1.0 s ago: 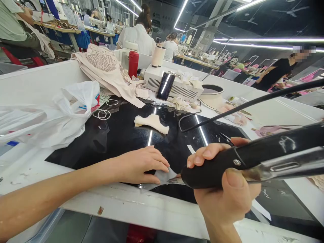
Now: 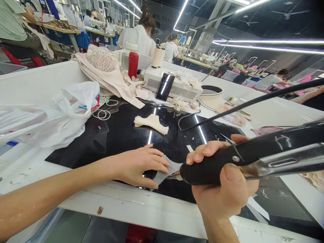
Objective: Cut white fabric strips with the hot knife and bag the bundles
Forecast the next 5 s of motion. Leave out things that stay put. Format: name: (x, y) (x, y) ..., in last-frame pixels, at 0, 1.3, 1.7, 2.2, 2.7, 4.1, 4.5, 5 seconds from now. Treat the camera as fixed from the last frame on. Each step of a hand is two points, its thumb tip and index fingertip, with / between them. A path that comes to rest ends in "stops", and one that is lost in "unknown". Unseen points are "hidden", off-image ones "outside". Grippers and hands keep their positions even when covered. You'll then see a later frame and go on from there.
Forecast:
black hot knife: (258, 159) (249, 172) (260, 165) (277, 155) (275, 152) (276, 133) stops
sheer white fabric piece: (166, 170) (164, 172) (166, 172) (168, 170) (170, 170) (164, 171) (160, 164) (156, 124)
left hand: (157, 190)/(171, 178) (156, 194)/(171, 179) (156, 194)/(172, 179) (156, 196)/(170, 179) (161, 197)/(177, 177) (159, 163)/(158, 163) (159, 155)/(158, 157) (154, 123)/(151, 118)
right hand: (222, 159)/(234, 138) (216, 173)/(223, 148) (225, 167)/(235, 144) (236, 152)/(256, 137) (230, 150)/(249, 138) unknown

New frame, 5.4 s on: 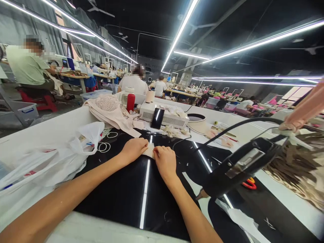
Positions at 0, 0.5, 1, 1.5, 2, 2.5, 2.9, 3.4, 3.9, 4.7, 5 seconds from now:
left hand: (146, 147)/(145, 149) (152, 161)/(149, 162) (192, 218)/(187, 223) (193, 218)/(194, 219) (194, 217)/(195, 218) (200, 218)/(200, 220) (198, 213)/(200, 222) (199, 215)/(200, 220) (198, 215)/(199, 222) (198, 215)/(199, 221) (196, 215)/(197, 220)
right hand: (154, 150)/(153, 151) (181, 217)/(176, 216) (206, 212)/(201, 217) (206, 213)/(202, 219) (206, 219)/(200, 219) (210, 214)/(203, 217) (210, 215)/(201, 216) (207, 218)/(200, 219) (208, 218)/(200, 220) (208, 215)/(201, 219) (211, 207)/(205, 211)

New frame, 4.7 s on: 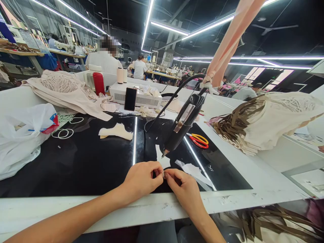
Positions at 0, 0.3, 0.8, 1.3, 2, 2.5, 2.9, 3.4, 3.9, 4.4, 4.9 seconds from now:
sheer white fabric piece: (164, 161) (163, 160) (163, 161) (164, 163) (165, 141) (200, 133) (175, 187) (124, 186) (122, 167) stops
sheer white fabric piece: hidden hidden hidden hidden hidden hidden hidden (191, 170) (191, 170) (191, 170) (183, 165)
left hand: (159, 175)/(160, 180) (158, 176)/(159, 179) (158, 176)/(159, 180) (158, 178)/(159, 182) (160, 179)/(162, 184) (163, 178)/(163, 179) (161, 170)/(164, 174) (129, 171)/(126, 174) (122, 155)/(123, 153) (119, 153)/(118, 149) (119, 153)/(119, 150)
right hand: (168, 174)/(163, 178) (170, 167)/(166, 171) (171, 168)/(168, 170) (171, 159)/(170, 163) (176, 121)/(175, 123) (225, 126)/(216, 131) (200, 167)/(189, 177) (151, 179)/(149, 185) (140, 182)/(133, 178) (204, 185)/(199, 181) (187, 167)/(183, 170)

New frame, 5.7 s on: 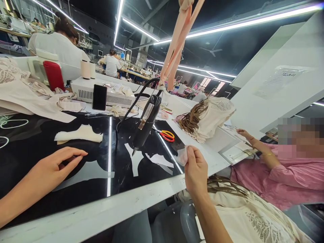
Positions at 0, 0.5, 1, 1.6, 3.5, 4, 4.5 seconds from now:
sheer white fabric piece: (182, 157) (140, 189) (125, 193) (115, 188) hidden hidden (111, 200)
left hand: (83, 159)/(84, 156) (122, 186)/(124, 180) (126, 189)/(120, 193) (111, 179)/(110, 183) unknown
right hand: (188, 147)/(183, 149) (141, 173)/(137, 179) (130, 191)/(125, 184) (135, 185)/(133, 187) unknown

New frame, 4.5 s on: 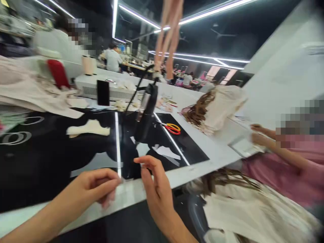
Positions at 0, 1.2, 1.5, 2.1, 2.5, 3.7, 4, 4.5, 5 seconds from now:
sheer white fabric piece: (119, 186) (101, 162) (101, 163) (101, 165) (101, 164) (103, 160) (103, 160) (110, 170) (112, 171)
left hand: (120, 180)/(118, 187) (99, 158)/(97, 155) (95, 161)/(93, 166) (96, 164)/(93, 169) (95, 165)/(92, 170) (102, 166)/(107, 163) (103, 167)/(108, 163) (104, 170)/(109, 168) (105, 173)/(109, 172)
right hand: (145, 170)/(138, 161) (110, 160)/(106, 162) (108, 162)/(105, 165) (109, 163)/(108, 169) stops

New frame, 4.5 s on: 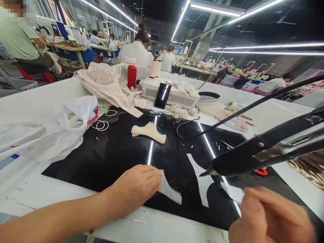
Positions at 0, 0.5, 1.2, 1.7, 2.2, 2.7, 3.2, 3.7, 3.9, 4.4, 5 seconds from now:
black hot knife: (271, 145) (270, 139) (231, 140) (229, 139) (228, 139) (226, 140) (217, 137) (251, 141) (276, 162) (299, 181) (305, 184)
left hand: (160, 184)/(164, 182) (159, 186)/(163, 187) (159, 187)/(160, 188) (159, 186)/(159, 188) (159, 186)/(160, 188) (159, 187)/(160, 188) (159, 187)/(160, 188) (168, 204)/(165, 189) (167, 203)/(166, 189) (166, 201)/(166, 189) (175, 215)/(177, 196)

